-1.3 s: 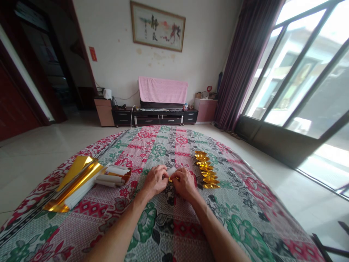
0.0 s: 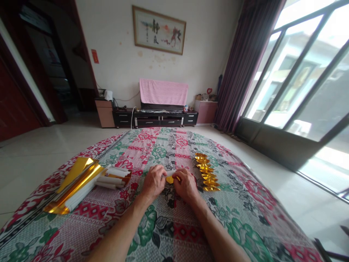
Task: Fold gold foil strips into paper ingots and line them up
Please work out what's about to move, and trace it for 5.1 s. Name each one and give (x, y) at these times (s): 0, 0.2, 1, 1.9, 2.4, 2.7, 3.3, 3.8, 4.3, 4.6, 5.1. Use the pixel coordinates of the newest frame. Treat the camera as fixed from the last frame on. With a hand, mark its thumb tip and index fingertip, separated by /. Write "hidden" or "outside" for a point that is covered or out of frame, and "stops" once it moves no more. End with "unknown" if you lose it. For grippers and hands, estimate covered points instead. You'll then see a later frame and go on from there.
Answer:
left hand: (162, 176)/(167, 176) (161, 176)/(165, 179) (164, 177)/(165, 179) (167, 180)/(169, 182) (163, 178)/(168, 180) (163, 177)/(168, 179) (162, 177)/(170, 180) (163, 177)/(169, 180) (165, 182)/(169, 181) (168, 181)/(170, 181) (167, 179)/(170, 180)
right hand: (177, 179)/(173, 178) (175, 181)/(171, 180) (179, 183)/(172, 183) (177, 181)/(173, 182) (175, 181)/(172, 182) (177, 177)/(172, 168) (178, 182)/(169, 181) (180, 183)/(171, 180) (176, 186)/(169, 184) (176, 185)/(169, 182) (174, 183)/(171, 179)

